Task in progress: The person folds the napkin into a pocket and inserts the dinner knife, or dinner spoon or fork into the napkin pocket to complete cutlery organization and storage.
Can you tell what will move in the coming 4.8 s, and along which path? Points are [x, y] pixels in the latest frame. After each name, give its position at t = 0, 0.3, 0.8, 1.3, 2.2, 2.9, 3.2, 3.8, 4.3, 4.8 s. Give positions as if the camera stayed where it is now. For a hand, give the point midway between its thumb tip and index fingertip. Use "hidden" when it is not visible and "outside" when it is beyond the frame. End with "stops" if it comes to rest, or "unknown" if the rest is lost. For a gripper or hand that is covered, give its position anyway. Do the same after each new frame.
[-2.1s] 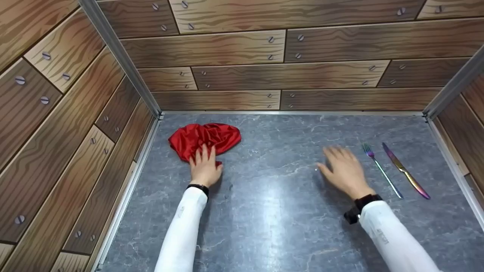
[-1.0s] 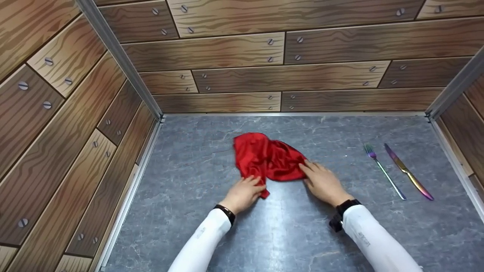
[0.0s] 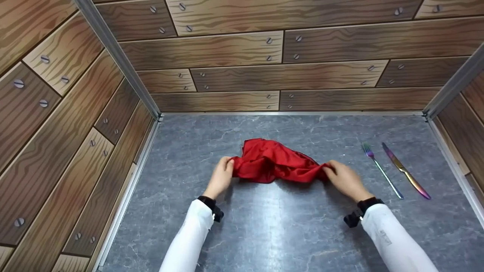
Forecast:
red satin napkin: [277, 162] [277, 162] [286, 162] [290, 160] [291, 161] [289, 163] [287, 159] [290, 166] [292, 175] [296, 183]
left hand: [242, 164] [236, 164] [252, 179] [265, 175] [257, 163] [250, 161] [241, 157] [250, 181] [246, 171] [257, 177]
right hand: [329, 171] [337, 165] [348, 161] [317, 172] [300, 188] [317, 192] [327, 190] [337, 188] [343, 197] [339, 186]

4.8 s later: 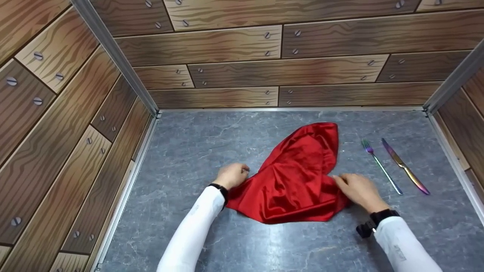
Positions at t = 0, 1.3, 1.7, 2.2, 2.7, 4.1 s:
red satin napkin: [295, 180] [284, 185] [282, 192] [285, 192] [285, 186] [286, 182]
left hand: [256, 174] [231, 146] [233, 143] [261, 180] unknown
right hand: [339, 182] [352, 189] [347, 193] [336, 170] [337, 160] [328, 172]

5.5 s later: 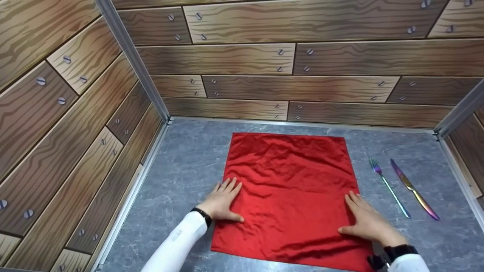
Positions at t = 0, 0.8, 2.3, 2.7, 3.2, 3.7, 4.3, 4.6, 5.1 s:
left hand: [250, 203] [246, 218] [241, 162] [243, 151] [244, 150] [245, 151] [246, 152] [249, 146] [254, 153]
right hand: [345, 214] [349, 228] [349, 175] [354, 155] unknown

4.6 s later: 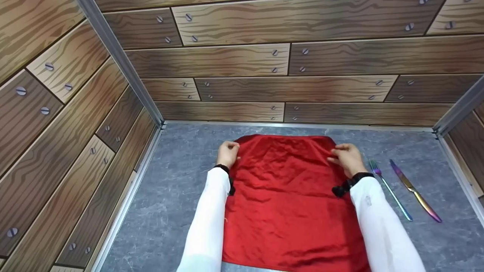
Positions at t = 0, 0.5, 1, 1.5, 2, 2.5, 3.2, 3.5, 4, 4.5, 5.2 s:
red satin napkin: [289, 199] [289, 198] [291, 198] [291, 198] [291, 199] [289, 198] [288, 196] [288, 195] [289, 192] [290, 188] [291, 201]
left hand: [246, 149] [250, 157] [260, 160] [271, 163] [260, 153] [245, 141] [238, 135] [236, 133] [235, 131] [233, 134] [227, 173]
right hand: [336, 153] [340, 145] [336, 154] [319, 161] [334, 150] [346, 145] [350, 140] [352, 138] [353, 136] [360, 137] [370, 174]

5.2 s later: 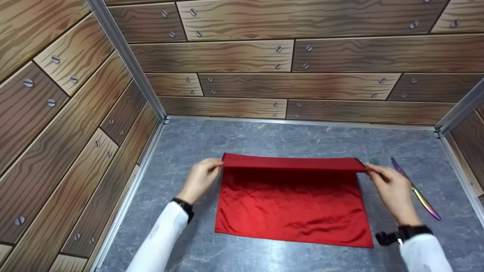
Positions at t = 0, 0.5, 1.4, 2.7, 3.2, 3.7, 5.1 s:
left hand: [229, 168] [228, 203] [231, 226] [230, 231] [229, 231] [228, 219] [286, 177]
right hand: [371, 171] [375, 212] [365, 247] [367, 248] [367, 248] [364, 242] [303, 180]

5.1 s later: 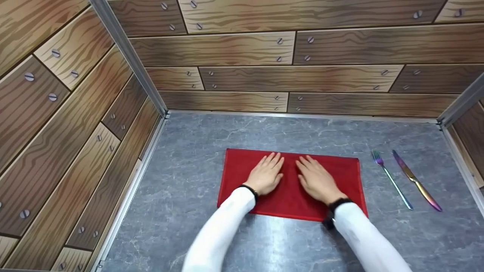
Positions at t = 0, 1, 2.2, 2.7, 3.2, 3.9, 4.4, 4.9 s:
left hand: [288, 170] [278, 164] unknown
right hand: [304, 173] [302, 169] [285, 164] [323, 162] [336, 163] stops

